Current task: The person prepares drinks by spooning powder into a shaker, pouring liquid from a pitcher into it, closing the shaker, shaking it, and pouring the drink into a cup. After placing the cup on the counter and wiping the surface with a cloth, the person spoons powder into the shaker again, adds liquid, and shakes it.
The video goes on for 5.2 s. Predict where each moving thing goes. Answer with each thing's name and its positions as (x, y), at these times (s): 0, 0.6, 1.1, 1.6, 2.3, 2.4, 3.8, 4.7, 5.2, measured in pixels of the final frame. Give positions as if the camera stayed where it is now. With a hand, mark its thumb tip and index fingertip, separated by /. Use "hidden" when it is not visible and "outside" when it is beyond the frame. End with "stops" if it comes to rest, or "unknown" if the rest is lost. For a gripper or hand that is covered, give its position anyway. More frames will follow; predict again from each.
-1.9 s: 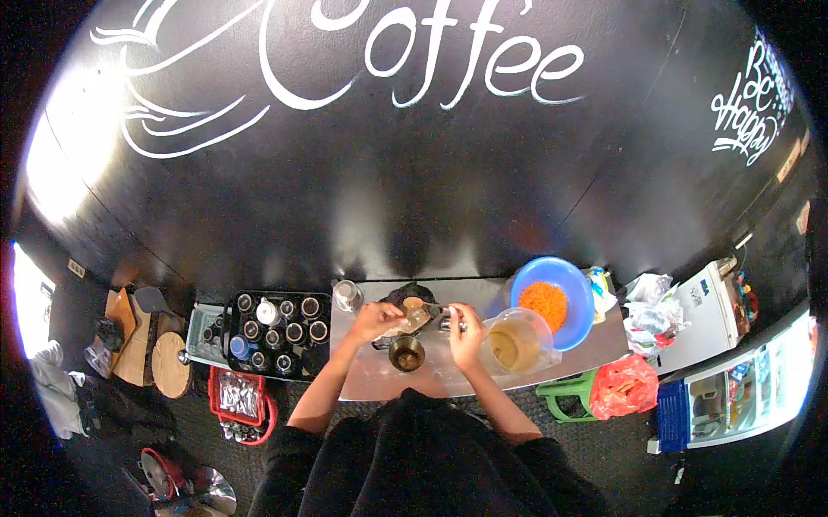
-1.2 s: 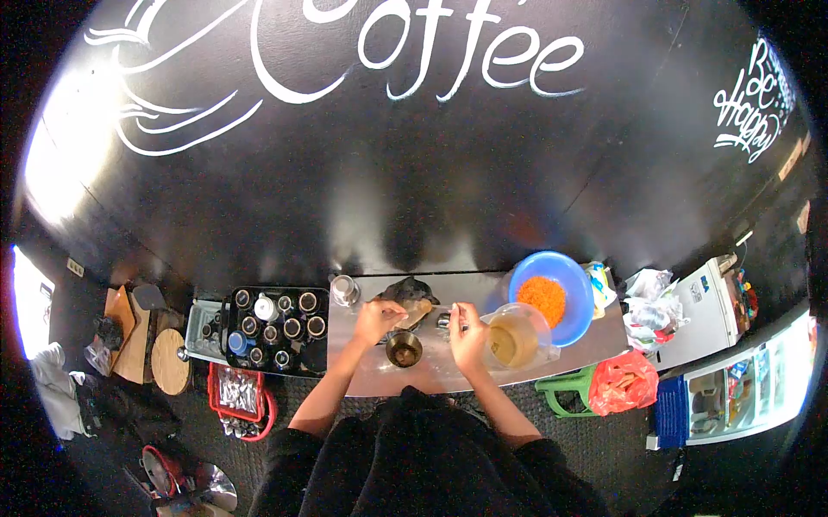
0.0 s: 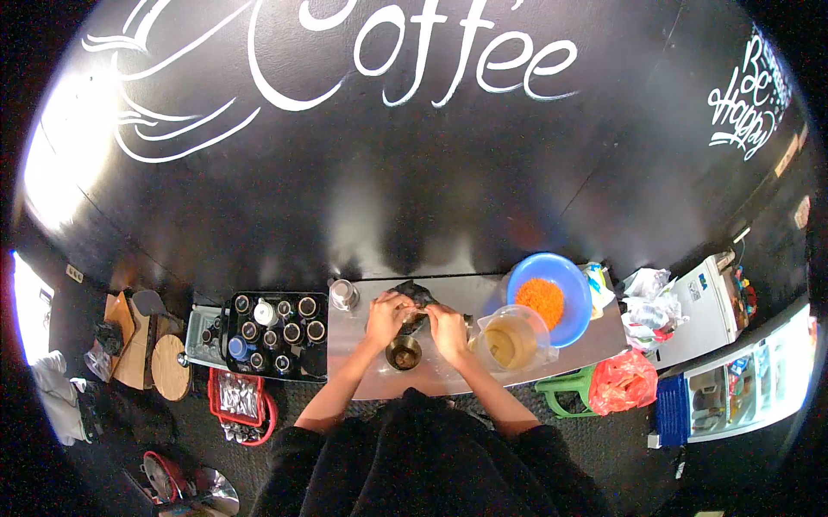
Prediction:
metal spoon: (422, 311) (413, 316) (424, 308) (437, 299) (435, 300) (437, 298) (418, 353) (416, 355) (430, 341)
left hand: (411, 309)/(410, 306) (391, 323)/(386, 319) (394, 320)/(392, 318) (391, 312)/(391, 309) (395, 311)/(394, 307) (395, 311)/(394, 307) (385, 349)/(387, 343) (387, 349)/(387, 343) (394, 347)/(396, 344)
right hand: (430, 312)/(430, 308) (420, 320)/(418, 316) (437, 301)/(436, 301) (460, 294)/(456, 294) (457, 289)/(452, 290) (458, 289)/(452, 290) (434, 343)/(433, 340) (430, 340)/(428, 337) (451, 329)/(451, 328)

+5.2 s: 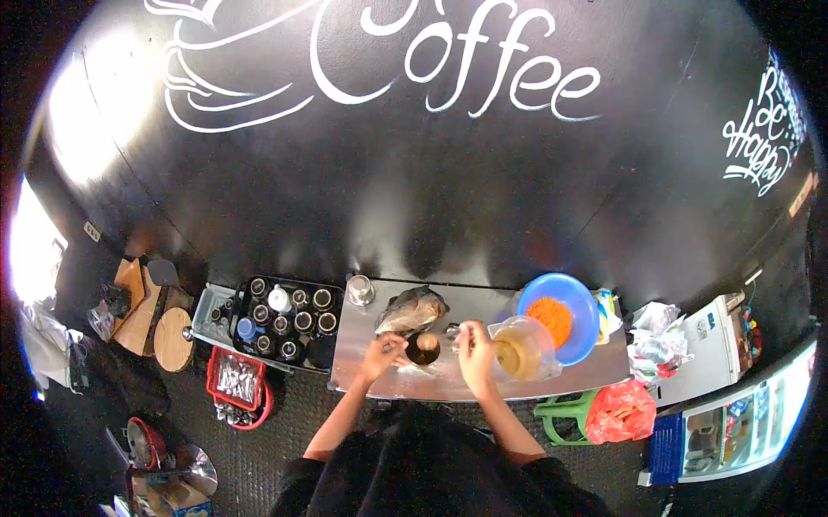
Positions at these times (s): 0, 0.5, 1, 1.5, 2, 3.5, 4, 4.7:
steel shaker body: (422, 349) (421, 348) (422, 349) (430, 355) (455, 361) (457, 354) stops
metal spoon: (440, 339) (422, 320) (435, 327) stops
clear plastic pitcher: (523, 349) (523, 349) (523, 349) (523, 349) (516, 353) (513, 368) stops
left hand: (404, 343)/(405, 341) (395, 356)/(387, 367) (402, 354)/(399, 355) (439, 371)/(418, 337) (462, 380)/(442, 347) (454, 375)/(445, 338) stops
right hand: (462, 329)/(462, 328) (438, 306)/(434, 310) (434, 332)/(446, 308) (557, 355)/(562, 350) (539, 370)/(542, 373) stops

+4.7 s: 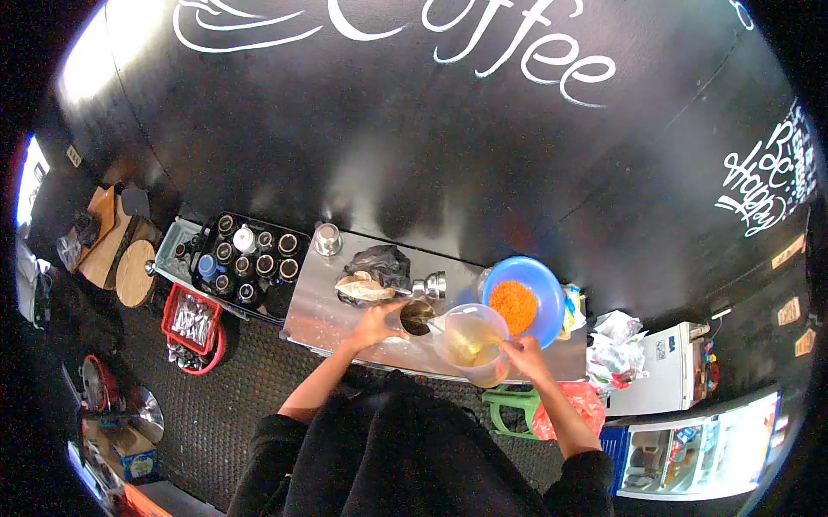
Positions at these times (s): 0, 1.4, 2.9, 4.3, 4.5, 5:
steel shaker body: (417, 318) (417, 318) (357, 321) (425, 333) (430, 340) (409, 333)
steel shaker lid: (430, 286) (430, 286) (434, 282) (460, 311) (458, 313) (431, 305)
clear plastic pitcher: (472, 343) (472, 346) (480, 323) stops
left hand: (409, 341)/(407, 301) (405, 339)/(408, 299) (368, 339)/(350, 306) (438, 355)/(433, 302) (443, 368)/(447, 316) (425, 359)/(416, 306)
right hand: (499, 344)/(503, 351) (496, 347)/(502, 355) (407, 264)/(415, 252) (435, 339)/(444, 292) (438, 346)/(442, 299) (415, 346)/(429, 283)

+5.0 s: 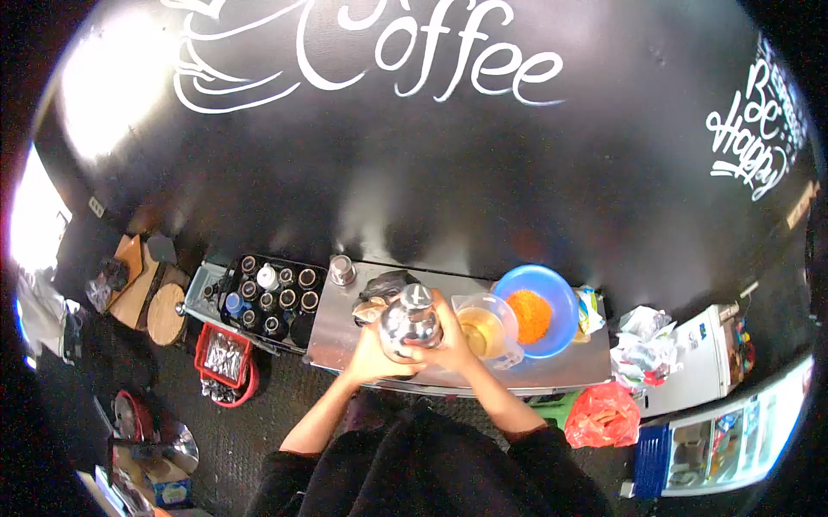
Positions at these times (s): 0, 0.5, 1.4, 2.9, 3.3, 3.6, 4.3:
steel shaker body: (402, 340) (366, 345) (333, 353) (331, 352) (368, 301) (353, 305) (367, 291)
steel shaker lid: (414, 311) (377, 322) (360, 312) (369, 290) (436, 232) (409, 238) (405, 218)
left hand: (420, 364)/(410, 317) (381, 373)/(376, 326) (343, 377)/(342, 328) (335, 388)/(326, 285) (263, 290)/(249, 249) (260, 281)/(258, 255) (256, 281)/(320, 241)
right hand: (405, 350)/(416, 294) (355, 359)/(379, 298) (320, 366)/(350, 307) (317, 354)/(364, 289) (418, 267)/(394, 243) (386, 268)/(373, 245) (382, 258)/(377, 244)

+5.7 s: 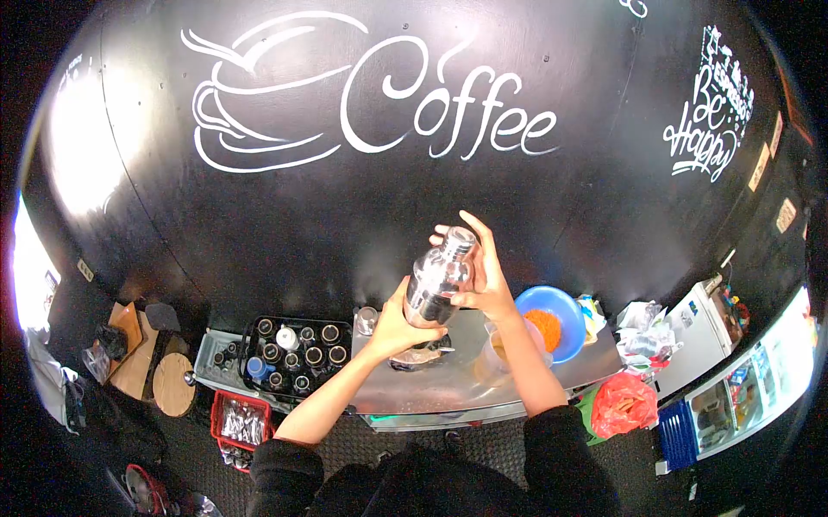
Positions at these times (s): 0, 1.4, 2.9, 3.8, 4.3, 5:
steel shaker body: (428, 305) (480, 322) (435, 340) (424, 328) (474, 329) (431, 376)
steel shaker lid: (452, 256) (503, 268) (452, 281) (436, 282) (459, 321) (425, 365)
left hand: (447, 330)/(429, 281) (398, 316)/(379, 281) (447, 362)/(444, 323) (444, 352)/(420, 308) (390, 325)/(370, 287) (391, 312)/(375, 283)
right hand: (449, 300)/(464, 215) (483, 309)/(503, 270) (444, 328)/(467, 273) (428, 328)/(451, 269) (443, 345)/(478, 307) (418, 396)/(437, 347)

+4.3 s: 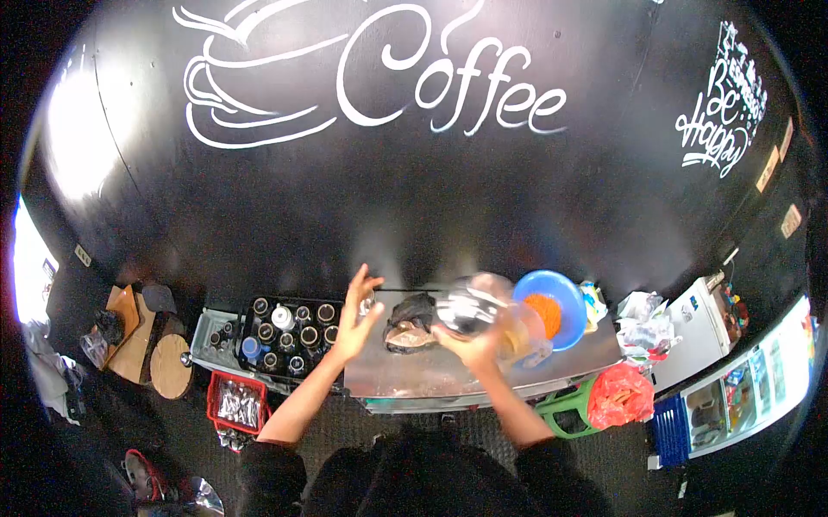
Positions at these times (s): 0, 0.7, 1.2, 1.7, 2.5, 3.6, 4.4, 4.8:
steel shaker body: (474, 314) (427, 362) (447, 346) (432, 346) (428, 353) (416, 358) (428, 349) (426, 354)
steel shaker lid: (458, 305) (420, 350) (463, 334) (416, 330) (450, 340) (404, 333) (464, 318) (463, 317)
left hand: (385, 308)/(364, 267) (386, 293)/(370, 262) (389, 290)/(377, 264) (374, 286)/(379, 278) (384, 298)/(393, 293) (381, 289)/(395, 287) (377, 298)/(390, 295) (385, 300)/(398, 298)
right hand: (440, 331)/(478, 292) (412, 382)/(434, 331) (421, 362)/(462, 320) (422, 363)/(433, 317) (405, 359)/(451, 332) (402, 374)/(424, 328) (416, 352)/(472, 318) (419, 358)/(464, 315)

